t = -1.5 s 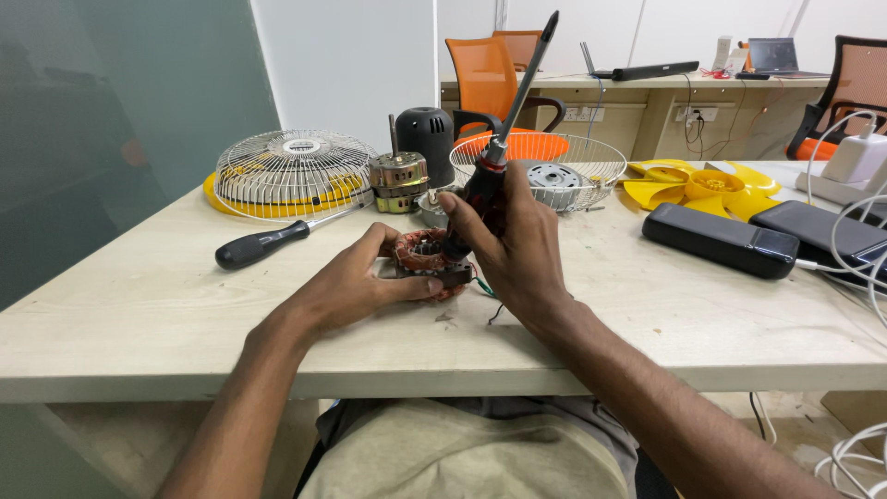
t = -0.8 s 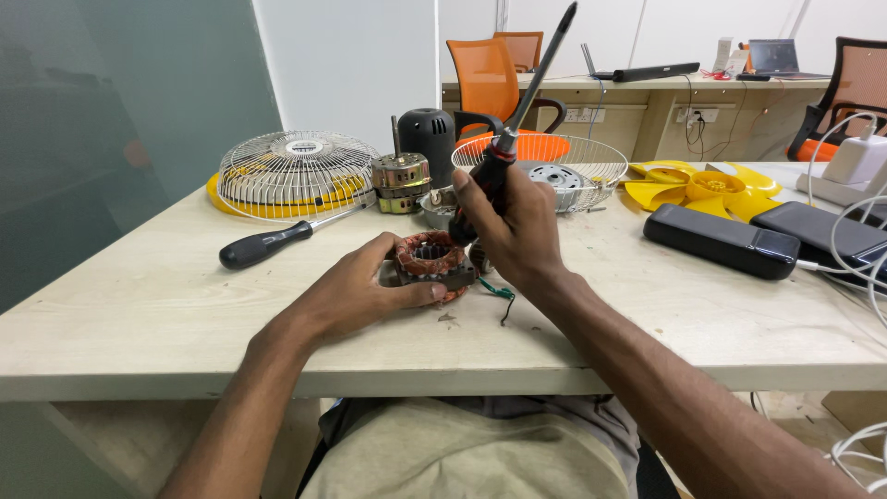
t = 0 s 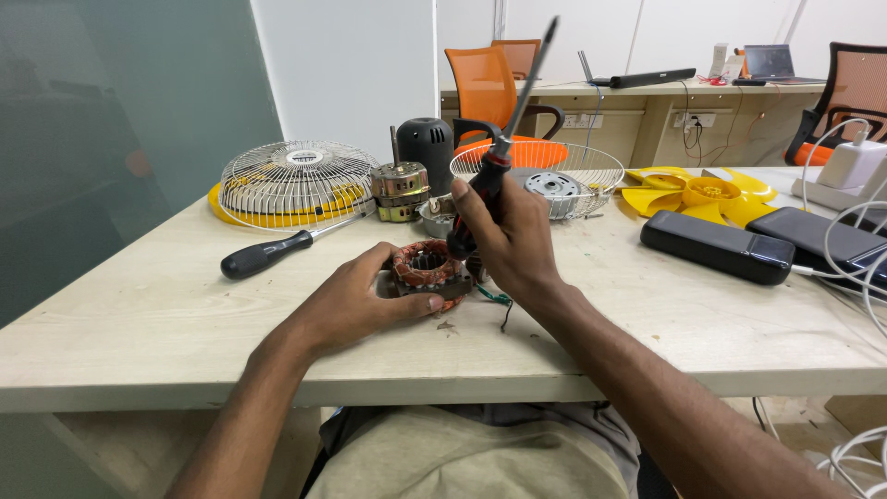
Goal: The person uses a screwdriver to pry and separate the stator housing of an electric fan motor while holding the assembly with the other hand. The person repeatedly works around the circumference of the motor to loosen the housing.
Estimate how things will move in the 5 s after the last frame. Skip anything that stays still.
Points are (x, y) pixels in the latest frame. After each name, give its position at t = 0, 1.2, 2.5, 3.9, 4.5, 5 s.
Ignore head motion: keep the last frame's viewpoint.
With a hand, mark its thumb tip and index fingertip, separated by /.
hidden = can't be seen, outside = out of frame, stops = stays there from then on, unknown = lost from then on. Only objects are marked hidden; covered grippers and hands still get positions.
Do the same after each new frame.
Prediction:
red and black screwdriver: (498, 155) (453, 170) (419, 153) (466, 143) (462, 164) (398, 164)
left hand: (439, 308)/(418, 267) (434, 307)/(411, 276) (435, 307)/(401, 271) (429, 313)/(415, 266) (427, 313)/(414, 279) (432, 315)/(409, 275)
right hand: (459, 188)/(474, 213) (401, 233)/(423, 230) (383, 219)/(418, 229) (433, 204)/(449, 216) (421, 230)/(440, 241) (379, 239)/(413, 244)

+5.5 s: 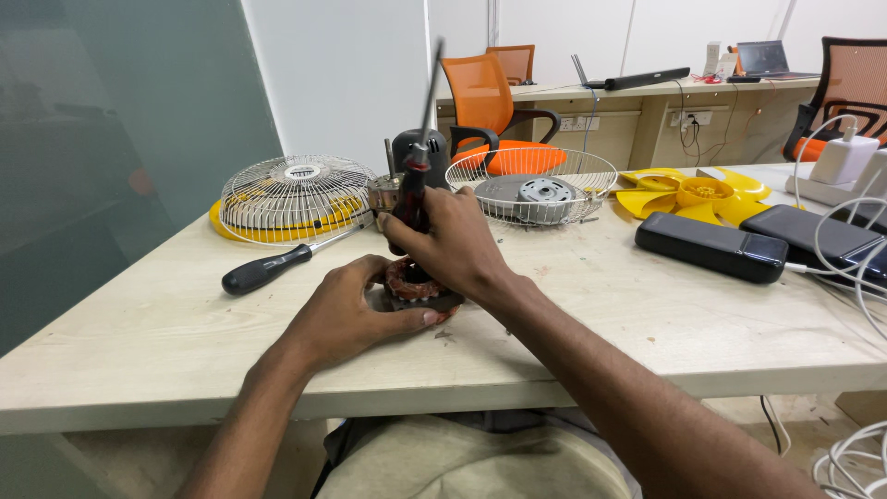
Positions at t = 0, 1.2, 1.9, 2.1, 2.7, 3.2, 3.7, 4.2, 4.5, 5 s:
red and black screwdriver: (417, 161) (469, 159) (457, 168) (468, 166) (438, 172) (487, 168) (522, 199) (509, 193) (508, 184) (491, 155)
left hand: (433, 323)/(399, 283) (429, 325)/(411, 284) (430, 322)/(412, 291) (427, 321)/(409, 285) (427, 323)/(408, 287) (428, 322)/(410, 282) (428, 321)/(412, 280) (426, 318)/(409, 278) (425, 319)/(411, 276) (424, 332)/(409, 262)
right hand: (385, 222)/(403, 229) (434, 220)/(451, 238) (419, 228)/(437, 242) (428, 210)/(446, 241) (414, 228)/(430, 238) (442, 216)/(452, 236) (456, 216)/(453, 224) (458, 228)/(461, 244) (458, 223)/(465, 249) (449, 194)/(458, 228)

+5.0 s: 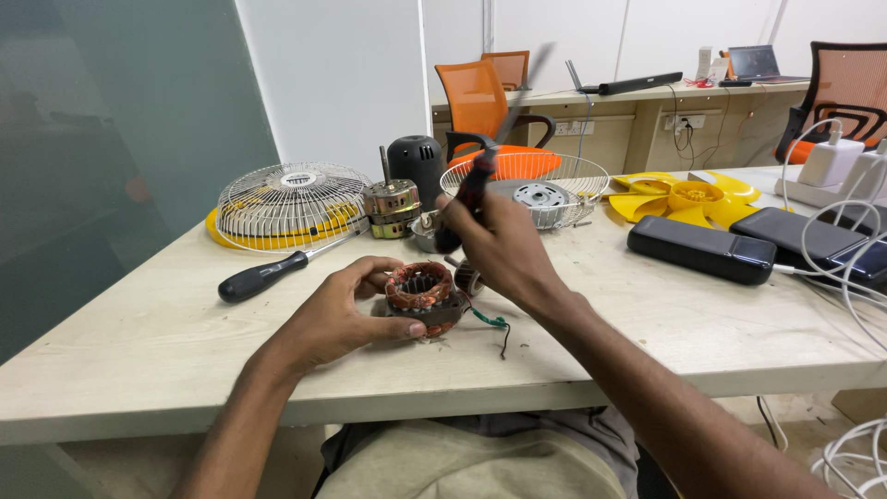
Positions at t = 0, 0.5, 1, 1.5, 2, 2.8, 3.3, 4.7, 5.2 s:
red and black screwdriver: (485, 161) (459, 146) (401, 168) (382, 182) (394, 187) (452, 174) (439, 169) (427, 190) (443, 176)
left hand: (420, 337)/(405, 267) (416, 334)/(400, 263) (413, 333)/(376, 249) (415, 333)/(380, 250) (413, 331)/(389, 250) (414, 330)/(388, 254) (415, 329)/(394, 260) (419, 331)/(404, 264) (417, 330)/(407, 268)
right hand: (444, 200)/(453, 233) (424, 193)/(440, 222) (382, 221)/(398, 236) (378, 235)/(404, 246) (389, 250)/(413, 259) (434, 228)/(447, 239) (423, 219)/(438, 232) (418, 245)/(437, 258) (435, 227)/(454, 238)

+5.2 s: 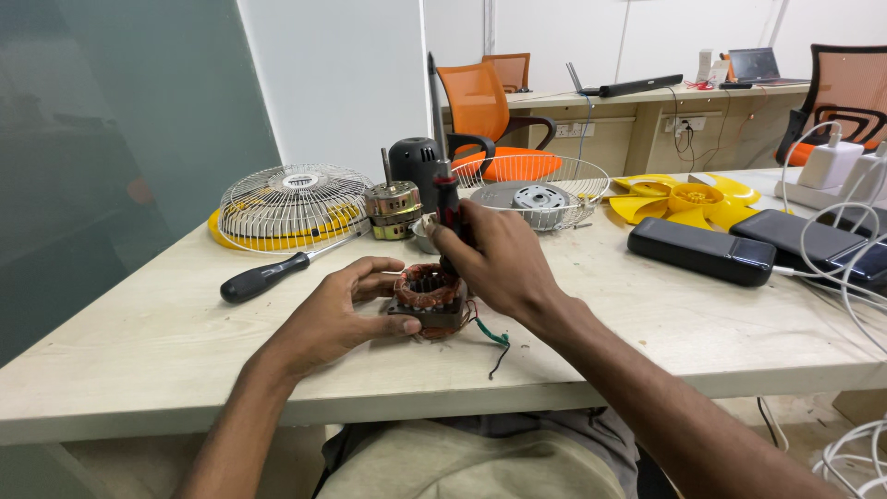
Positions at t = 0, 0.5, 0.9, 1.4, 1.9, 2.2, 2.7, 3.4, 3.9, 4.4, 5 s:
red and black screwdriver: (443, 177) (466, 170) (509, 179) (497, 183) (500, 180) (502, 178) (502, 178) (514, 174) (514, 174) (487, 178) (514, 180)
copper-wound motor stator: (428, 299) (427, 300) (427, 300) (425, 299) (389, 278) (387, 281) (399, 281) (404, 279) (402, 282) (414, 282) (422, 282)
left hand: (417, 332)/(408, 269) (416, 332)/(411, 274) (434, 351)/(405, 266) (426, 329)/(390, 243) (402, 297)/(339, 211) (416, 298)/(358, 210) (426, 313)/(378, 218) (424, 318)/(405, 263) (414, 323)/(394, 250) (416, 319)/(379, 233) (425, 322)/(378, 236)
right hand: (436, 228)/(455, 239) (443, 215)/(451, 228) (469, 213)/(486, 224) (461, 219)/(477, 232) (463, 216)/(475, 227) (465, 217)/(475, 225) (466, 217)/(475, 225) (471, 210)/(481, 225) (472, 210)/(481, 225) (451, 222)/(456, 242) (467, 213)/(472, 232)

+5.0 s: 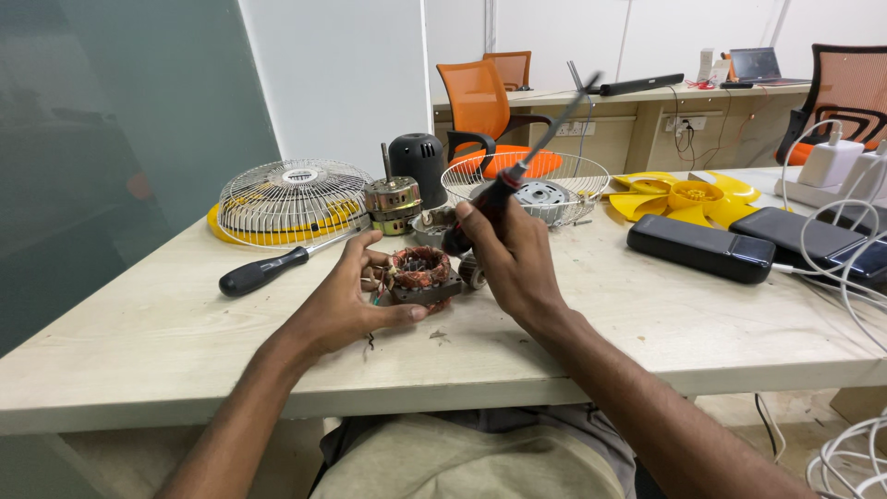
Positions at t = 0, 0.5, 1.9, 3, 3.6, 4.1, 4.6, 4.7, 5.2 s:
red and black screwdriver: (514, 176) (492, 177) (488, 172) (530, 178) (507, 178) (512, 177) (494, 178) (498, 182) (512, 184)
left hand: (424, 318)/(377, 232) (423, 315)/(388, 240) (432, 318)/(418, 240) (417, 306)/(414, 246) (420, 310)/(407, 267) (417, 315)/(403, 272) (425, 322)/(408, 240) (427, 321)/(410, 240) (435, 328)/(409, 250)

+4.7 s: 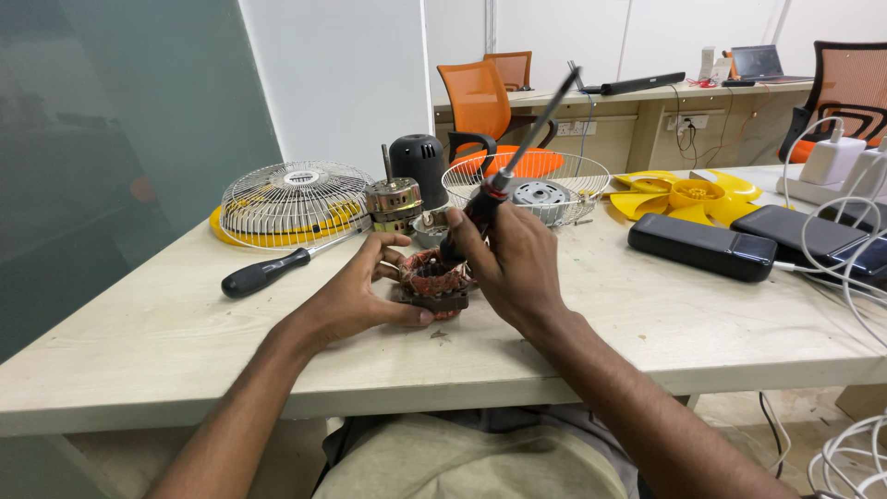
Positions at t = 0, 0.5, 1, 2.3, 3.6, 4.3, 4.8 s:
left hand: (428, 322)/(411, 241) (437, 328)/(410, 251) (435, 318)/(402, 238) (427, 309)/(398, 235) (426, 317)/(401, 235) (423, 313)/(407, 229) (444, 324)/(410, 217)

